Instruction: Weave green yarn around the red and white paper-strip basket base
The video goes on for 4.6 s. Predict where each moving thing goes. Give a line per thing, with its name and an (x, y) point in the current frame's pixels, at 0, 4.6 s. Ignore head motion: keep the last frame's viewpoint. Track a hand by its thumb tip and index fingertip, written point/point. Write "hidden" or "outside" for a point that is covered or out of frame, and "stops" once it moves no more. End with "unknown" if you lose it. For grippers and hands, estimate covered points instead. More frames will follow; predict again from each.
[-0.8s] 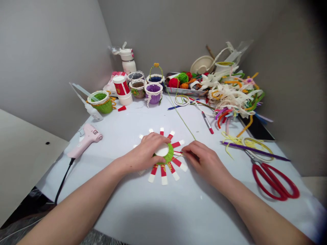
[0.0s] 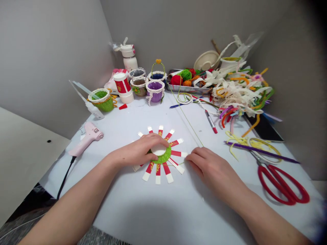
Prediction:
green yarn strand: (192, 130) (207, 137)
left hand: (156, 155)/(170, 150) (169, 170)/(173, 160)
right hand: (192, 159)/(188, 163) (191, 80)/(198, 82)

